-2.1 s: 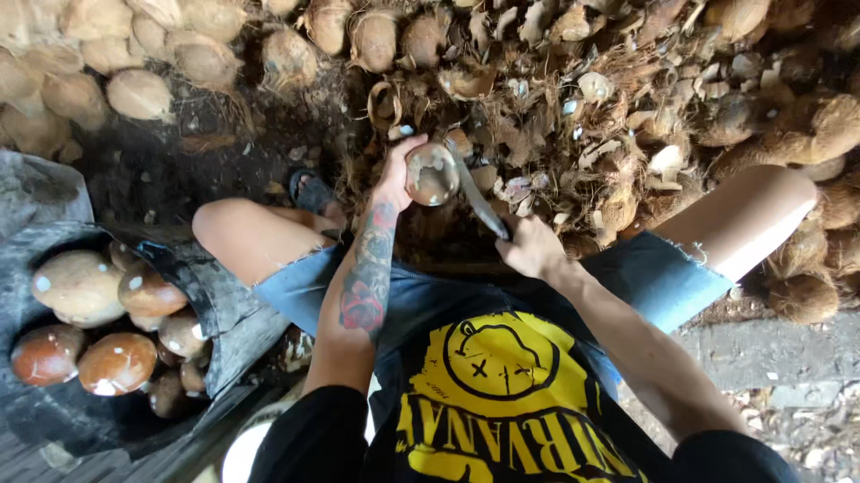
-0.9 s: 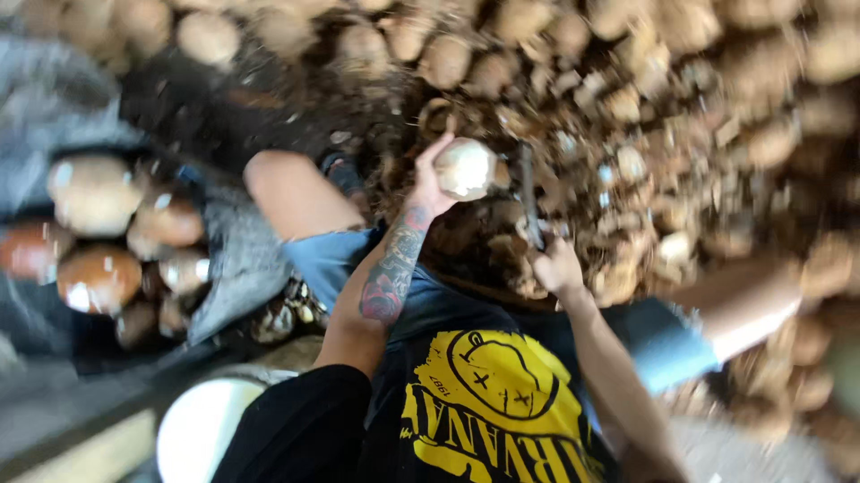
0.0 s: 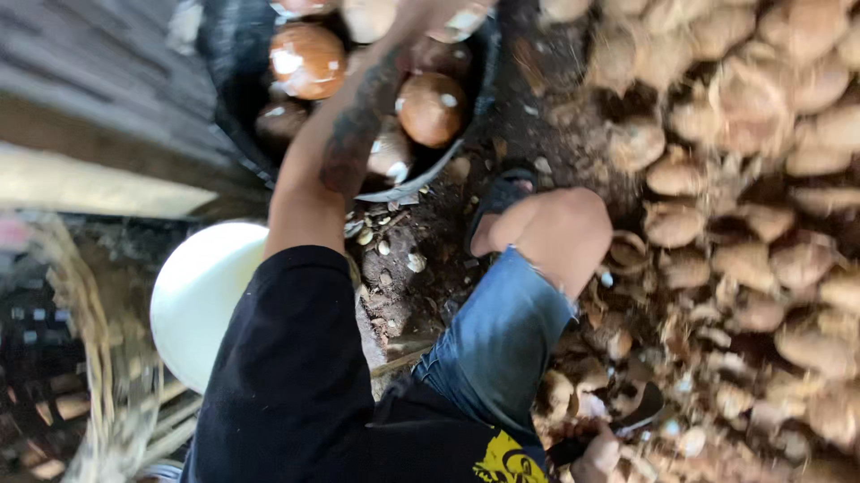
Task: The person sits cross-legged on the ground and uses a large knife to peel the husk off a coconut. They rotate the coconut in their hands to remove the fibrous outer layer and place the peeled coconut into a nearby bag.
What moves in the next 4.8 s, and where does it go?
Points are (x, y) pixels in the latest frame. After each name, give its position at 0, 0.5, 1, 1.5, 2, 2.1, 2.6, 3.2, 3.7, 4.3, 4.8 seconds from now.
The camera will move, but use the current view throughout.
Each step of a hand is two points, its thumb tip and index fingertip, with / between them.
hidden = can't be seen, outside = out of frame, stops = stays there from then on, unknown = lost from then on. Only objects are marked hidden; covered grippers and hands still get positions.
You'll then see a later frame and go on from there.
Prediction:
peeled coconut with large white patch: (457, 16) (447, 17) (433, 5) stops
large curved knife: (629, 419) (619, 424) (619, 418) (620, 457) (605, 453) (603, 453) (618, 448) outside outside (681, 458) outside
brown fibrous coconut: (636, 144) (636, 144) (636, 144) (641, 133) (625, 165) (625, 171) (654, 219) (579, 330) (586, 336) (600, 387) (580, 430)
left hand: (389, 72)/(363, 90) (475, 32)/(446, 23) (604, 36)/(589, 36) (631, 174)/(651, 119) (630, 201)/(641, 140) (628, 204)/(643, 144) (676, 203)/(639, 203) (608, 313)/(579, 322) (591, 311)/(590, 327) (626, 374)/(614, 398) (562, 443)/(586, 407)
right hand: (594, 422)/(592, 434) (573, 435)/(578, 439) (595, 409)/(571, 422) (572, 454)/(576, 463) (553, 459)/(562, 470) (557, 457)/(560, 471) (574, 439)/(579, 457) outside outside (604, 437)/(652, 435) (666, 452)/(676, 447)

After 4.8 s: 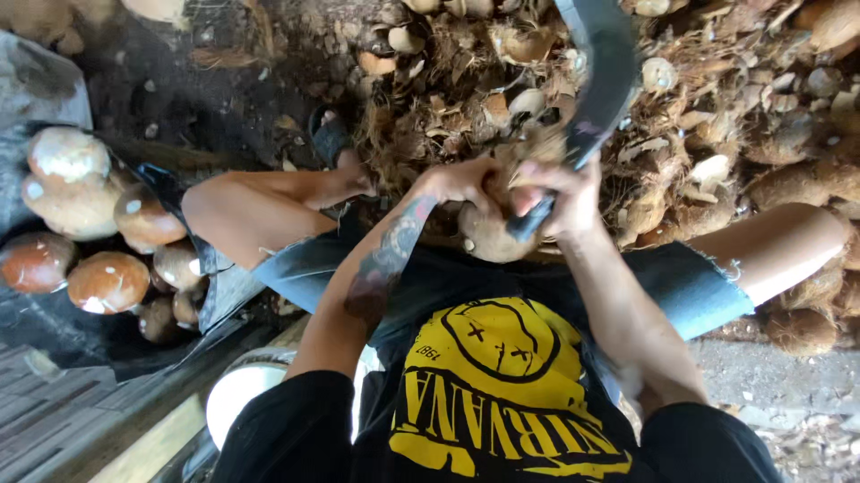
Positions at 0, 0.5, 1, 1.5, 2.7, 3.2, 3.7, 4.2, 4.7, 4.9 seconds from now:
large curved knife: (602, 94) (774, 119) (581, 179) (486, 180) (503, 177) (480, 188) (488, 181) (491, 203) (626, 257) (486, 190)
brown fibrous coconut: (499, 220) (454, 194) (456, 155) (438, 135) (440, 139) (441, 146) (439, 132) stops
left hand: (512, 238)/(519, 186) (441, 173)/(492, 156) (419, 112)/(454, 110) (406, 120)/(433, 120) (404, 115)/(438, 112) (410, 122)/(436, 122) (403, 120)/(429, 116) (404, 118)/(430, 113) (403, 115)/(424, 95) (413, 125)/(428, 113)
right hand: (522, 166)/(533, 148) outside/(859, 56) (529, 218)/(550, 222) (501, 253)/(507, 256) (514, 247)/(521, 255) (500, 260)/(507, 263) (507, 242)/(515, 255) (500, 254)/(502, 242) (508, 277)/(507, 283) (504, 259)/(511, 276)

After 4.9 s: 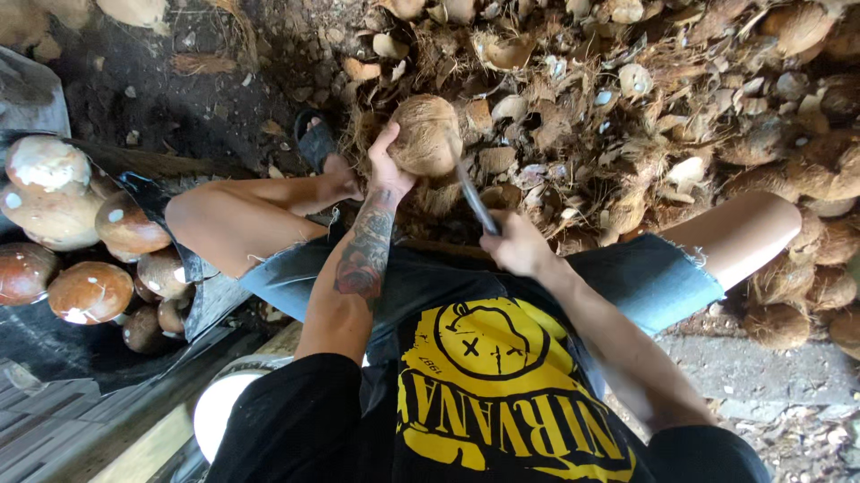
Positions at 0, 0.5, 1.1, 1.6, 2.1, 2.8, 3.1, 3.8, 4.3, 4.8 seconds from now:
large curved knife: (472, 192) (503, 220) (466, 180) (490, 228) (611, 290) (478, 179) (527, 195) (504, 190) (495, 197) (473, 180)
brown fibrous coconut: (425, 136) (424, 132) (428, 137) (435, 140) (428, 143) (422, 141) (432, 156) (422, 148) stops
left hand: (400, 128)/(415, 117) (398, 111)/(412, 104) (400, 126)/(417, 118) (405, 123)/(428, 118) (392, 124)/(423, 126) (387, 123)/(416, 128) (388, 125)/(416, 129) (378, 106)/(407, 108) (384, 125)/(406, 123) (382, 126)/(412, 124)
right hand: (490, 260)/(496, 277) (484, 252)/(491, 266) (483, 241)/(496, 251) (502, 247)/(509, 252) (506, 252)/(504, 253) (499, 250)/(514, 270) (508, 261)/(513, 272) (497, 240)/(507, 271) (495, 255)/(507, 281) (494, 250)/(504, 258)

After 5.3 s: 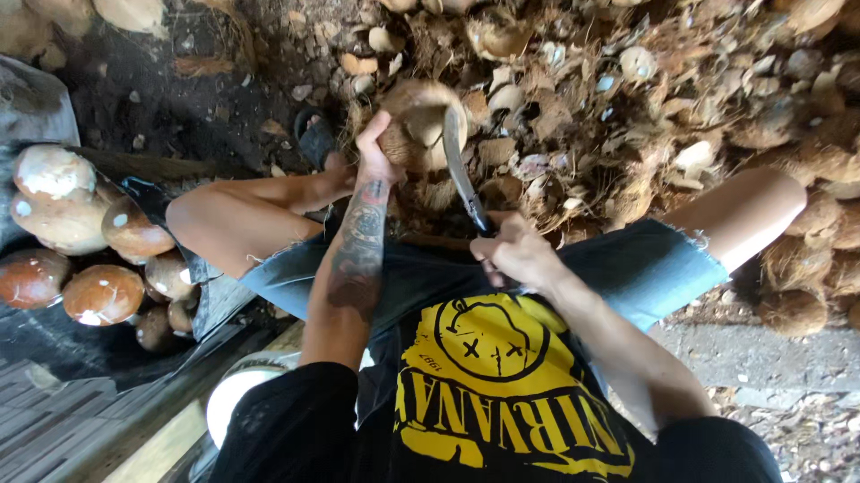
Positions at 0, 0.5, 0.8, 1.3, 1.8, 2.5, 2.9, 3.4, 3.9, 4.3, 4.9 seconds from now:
large curved knife: (460, 174) (467, 192) (619, 186) (508, 199) (478, 178) (512, 193) (507, 217) (605, 324) (662, 284) (530, 160) (527, 159)
brown fibrous coconut: (422, 125) (433, 130) (421, 125) (421, 146) (425, 136) (428, 130) (432, 134) (431, 138) (434, 144) (432, 117) (430, 126)
left hand: (380, 108)/(411, 104) (420, 113)/(419, 76) (378, 103)/(402, 81) (382, 115)/(404, 116) (392, 115)/(418, 113) (380, 108)/(410, 100) (396, 111)/(421, 109) (391, 116)/(422, 113) (398, 115)/(432, 121) (392, 97)/(426, 100) (380, 106)/(411, 104)
right hand: (480, 261)/(483, 260) (481, 274)/(482, 271) (502, 293)/(501, 302) (503, 252)/(517, 277) (501, 259)/(507, 263) (504, 239)/(510, 255) (492, 244)/(497, 248) (500, 253)/(502, 256) (517, 257)/(518, 265) (527, 234)/(531, 256) (516, 232)/(519, 248)

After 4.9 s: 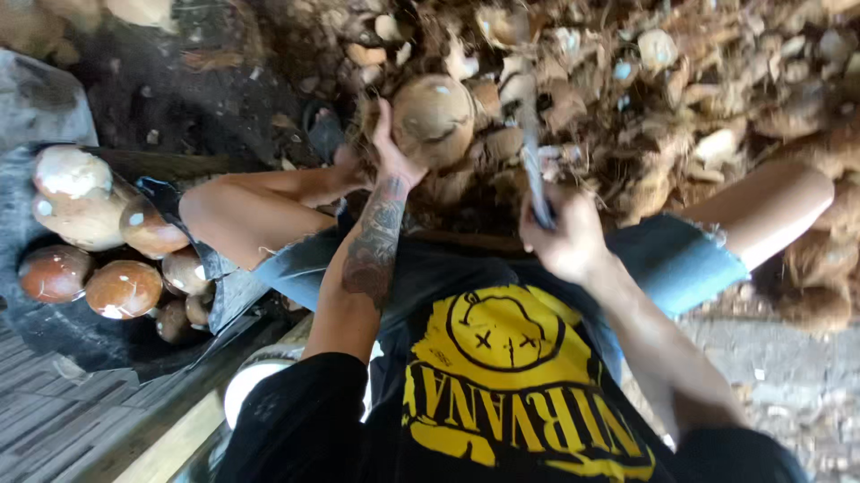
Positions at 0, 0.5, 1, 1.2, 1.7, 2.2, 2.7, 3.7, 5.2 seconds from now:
large curved knife: (531, 154) (481, 152) (511, 147) (683, 376) (602, 195) (485, 177) (471, 203) (659, 309) (521, 214)
brown fibrous coconut: (433, 121) (441, 115) (455, 140) (453, 145) (442, 130) (447, 136) (445, 135) (439, 120) (443, 114)
left hand: (382, 103)/(413, 99) (404, 104)/(423, 103) (406, 114)/(453, 95) (427, 118)/(450, 116) (413, 114)/(433, 112) (409, 117)/(422, 112) (401, 108)/(432, 103) (400, 102)/(422, 98) (407, 88)/(428, 84)
right hand: (521, 230)/(524, 245) (503, 240)/(518, 264) (501, 271)/(506, 280) (507, 276)/(506, 282) (520, 272)/(531, 282) (503, 267)/(501, 268) (498, 303)/(508, 309) (510, 311)/(511, 318) (498, 245)/(506, 252)

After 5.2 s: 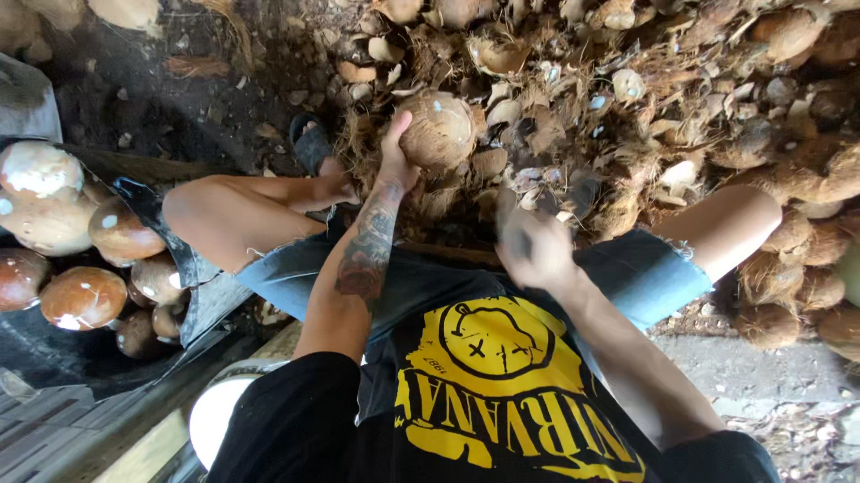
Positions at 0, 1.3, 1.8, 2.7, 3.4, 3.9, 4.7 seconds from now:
large curved knife: (512, 228) (485, 196) (565, 250) (464, 206) (502, 174) (491, 193) (510, 166)
brown fibrous coconut: (437, 130) (424, 148) (427, 147) (444, 155) (424, 136) (432, 145) (436, 130)
left hand: (404, 103)/(424, 100) (386, 128)/(416, 122) (387, 123)/(420, 121) (416, 135)/(434, 129) (374, 116)/(412, 109) (392, 119)/(416, 120) (407, 119)/(427, 119)
right hand: (489, 257)/(496, 265) (497, 252)/(511, 280) (499, 255)/(502, 259) (484, 289)/(484, 281) (508, 245)/(514, 264) (498, 253)/(511, 278) (510, 250)/(517, 276)

